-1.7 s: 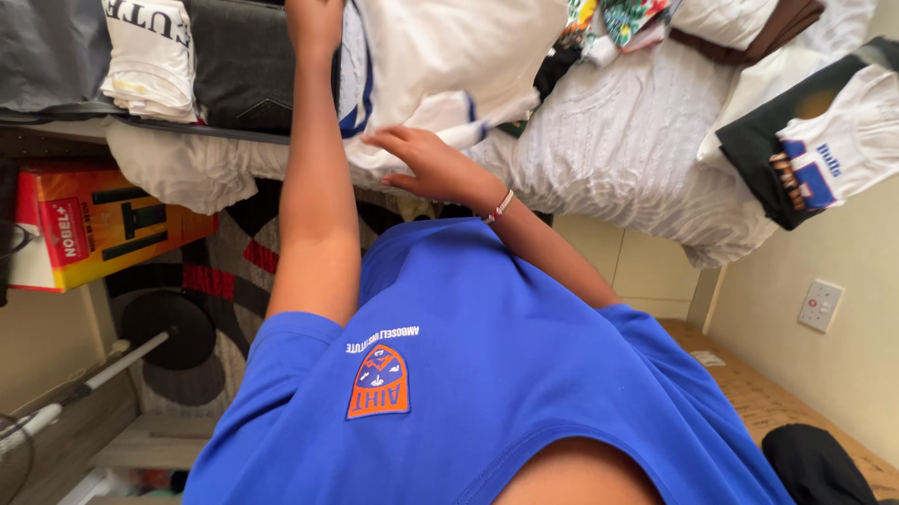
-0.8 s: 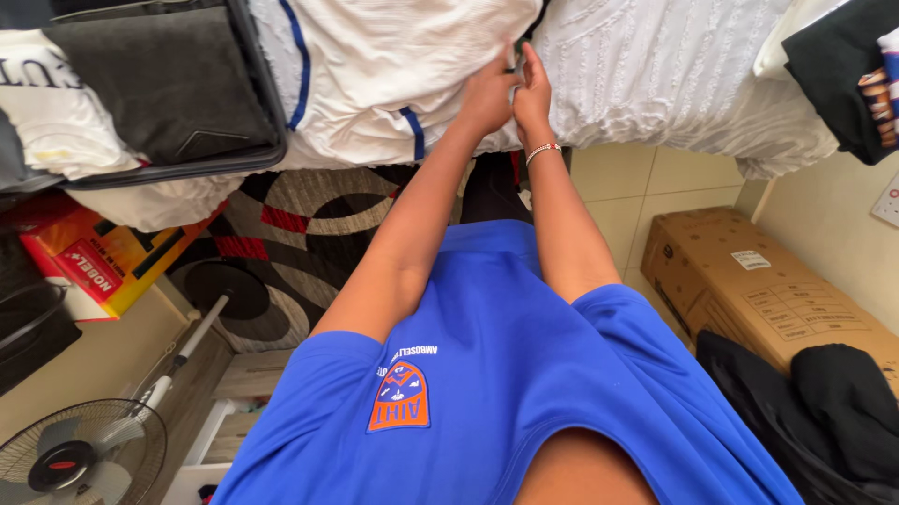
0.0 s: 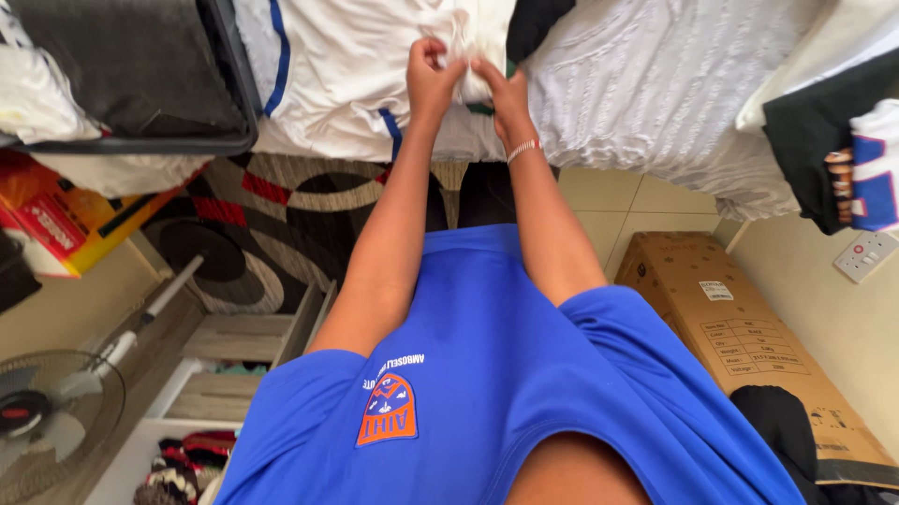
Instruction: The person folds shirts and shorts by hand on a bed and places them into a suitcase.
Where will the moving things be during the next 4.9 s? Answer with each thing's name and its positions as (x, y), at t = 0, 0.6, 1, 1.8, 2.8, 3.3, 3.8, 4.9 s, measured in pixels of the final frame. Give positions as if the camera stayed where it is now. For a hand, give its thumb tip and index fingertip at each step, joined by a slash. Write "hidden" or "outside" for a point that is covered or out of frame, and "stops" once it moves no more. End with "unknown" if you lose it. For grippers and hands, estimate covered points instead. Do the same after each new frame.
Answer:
white T-shirt with blue trim: (358, 70) (358, 70) (358, 70) (358, 70) (384, 124) (369, 130) (350, 123) (315, 150)
stack of folded white, black and green clothes: (503, 35) (648, 101) (683, 84) (648, 93) stops
left hand: (465, 61)/(442, 44) (615, 79)/(598, 82) (667, 53)/(652, 49) (368, 87)/(377, 67) (328, 135)/(333, 144) (319, 195)/(308, 195) (387, 168)/(382, 156) (193, 188)/(204, 165)
right hand: (475, 65)/(482, 59) (613, 119)/(635, 93) (669, 70)/(677, 77) (506, 77)/(476, 62) (459, 105)/(478, 98) (436, 178)/(447, 175) (396, 180)/(394, 170) (386, 145)/(405, 156)

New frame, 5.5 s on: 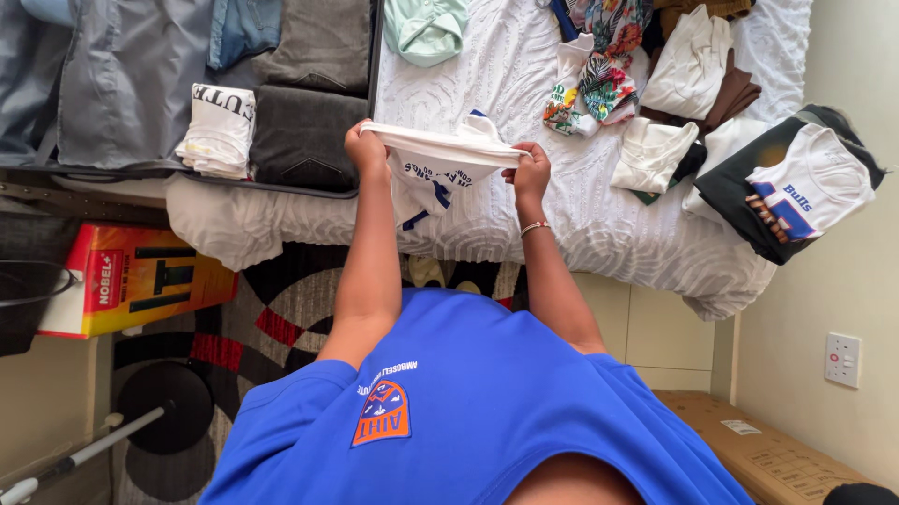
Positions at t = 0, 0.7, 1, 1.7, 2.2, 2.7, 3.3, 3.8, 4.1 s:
white T-shirt with blue trim: (442, 161) (463, 151) (470, 137) (487, 154) (465, 185) (464, 190) (461, 189) (464, 159) (463, 156)
left hand: (368, 127)/(373, 119) (368, 100)/(367, 91) (394, 63)/(396, 54) (392, 95)/(376, 82) (403, 187)/(387, 180) (391, 167)/(394, 172) (398, 188)/(401, 195) (387, 154)/(394, 160) (453, 168)/(454, 173)
right hand: (524, 155)/(515, 149) (577, 140)/(566, 140) (568, 132)/(565, 131) (425, 230)/(435, 205) (510, 209)/(537, 206) (529, 208)/(532, 210) (502, 233)/(505, 233) (521, 174)/(525, 172) (507, 176)/(517, 169)

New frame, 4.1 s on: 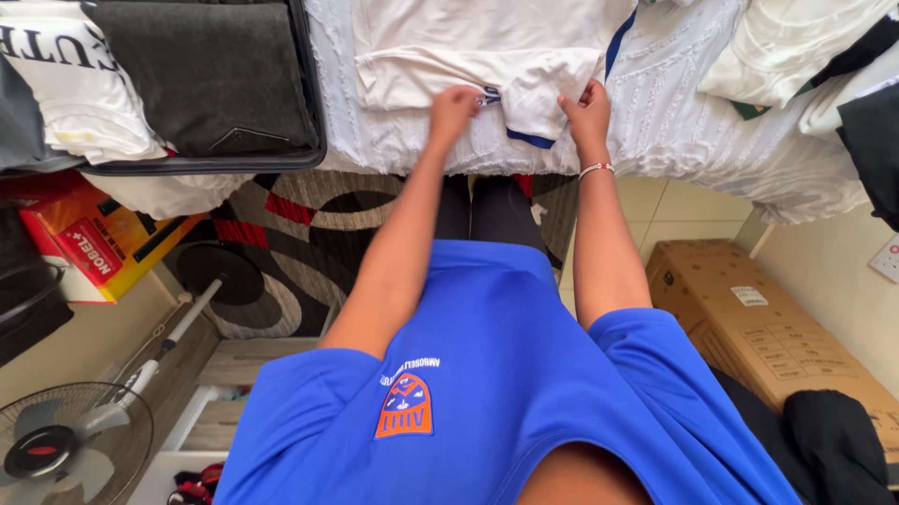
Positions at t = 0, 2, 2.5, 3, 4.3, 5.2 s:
white T-shirt with blue trim: (489, 63) hidden (497, 47) (489, 60) (562, 61) (626, 38)

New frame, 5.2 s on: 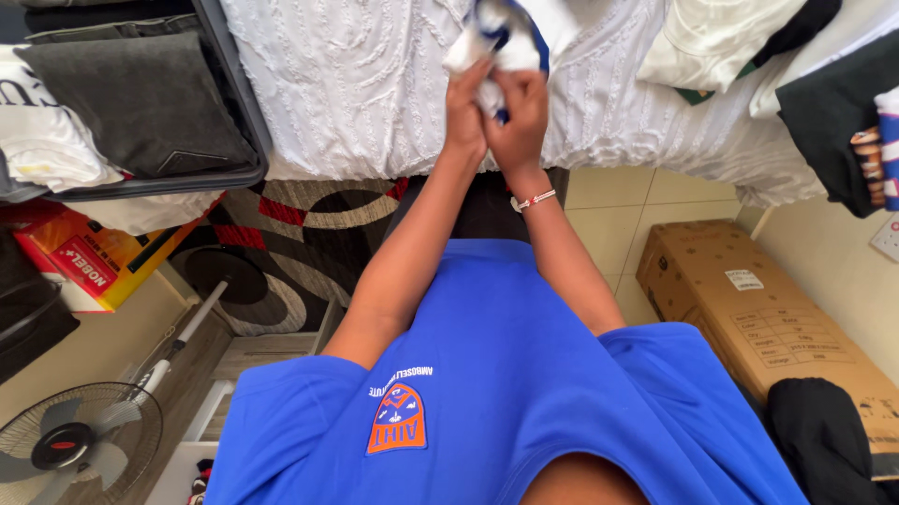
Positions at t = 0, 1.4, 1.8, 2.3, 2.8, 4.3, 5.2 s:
white T-shirt with blue trim: (508, 45) (510, 58) (481, 72) (365, 92) (220, 214) (9, 120) outside
left hand: (481, 67)/(487, 58) (486, 56)/(465, 52) (443, 71)/(449, 85) (299, 152)/(320, 125) (166, 289)/(192, 258) outside outside
right hand: (489, 99)/(504, 69) (510, 68)/(541, 47) (472, 100)/(478, 75) (356, 162)/(354, 95) (219, 294)/(194, 236) outside outside

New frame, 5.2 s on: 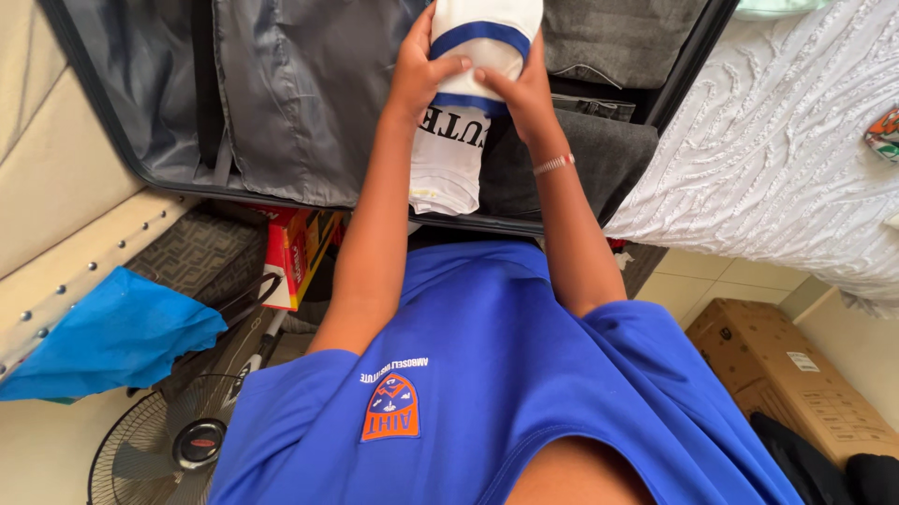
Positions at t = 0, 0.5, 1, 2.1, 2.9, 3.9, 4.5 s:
white T-shirt with blue trim: (480, 45) (497, 126) (477, 150) stops
folded blue denim shorts: hidden hidden (453, 31) (532, 0) (640, 37) (675, 56) (635, 59)
left hand: (468, 66)/(450, 2) (484, 177)/(456, 108) (466, 161)/(440, 117) outside (634, 45)/(623, 39) (652, 15)/outside (638, 2)/outside
right hand: (480, 79)/(516, 18) (491, 180)/(520, 125) (508, 164)/(523, 149) outside (660, 73)/(659, 63) (740, 86)/(810, 71) (682, 41)/(734, 8)

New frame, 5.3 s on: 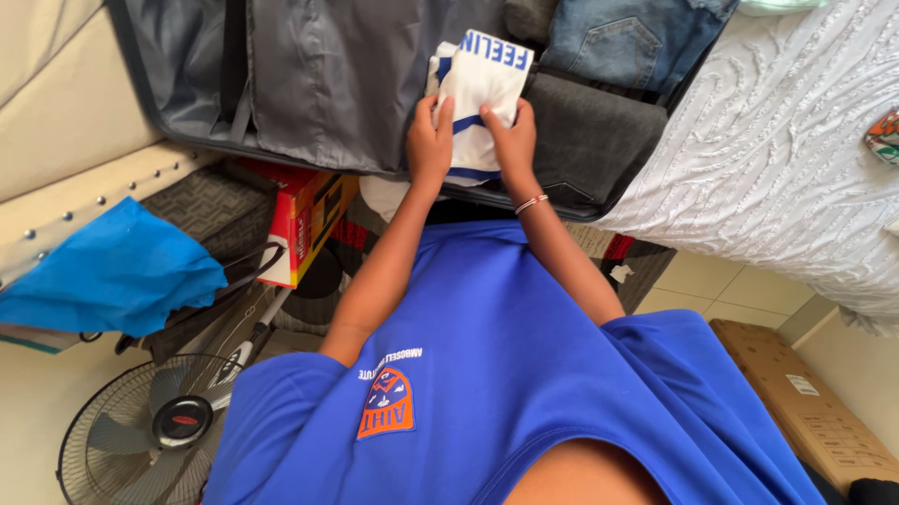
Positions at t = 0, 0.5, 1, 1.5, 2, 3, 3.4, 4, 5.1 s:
white T-shirt with blue trim: (480, 105) (499, 71) outside outside outside outside stops
left hand: (450, 103)/(438, 100) (485, 78)/(491, 61) outside outside outside (490, 45)/(541, 6) (615, 246)/(677, 189) (846, 494)/outside outside
right hand: (484, 109)/(501, 100) (511, 79)/(501, 65) outside outside outside (663, 97)/(610, 29) (803, 298)/(763, 211) outside outside

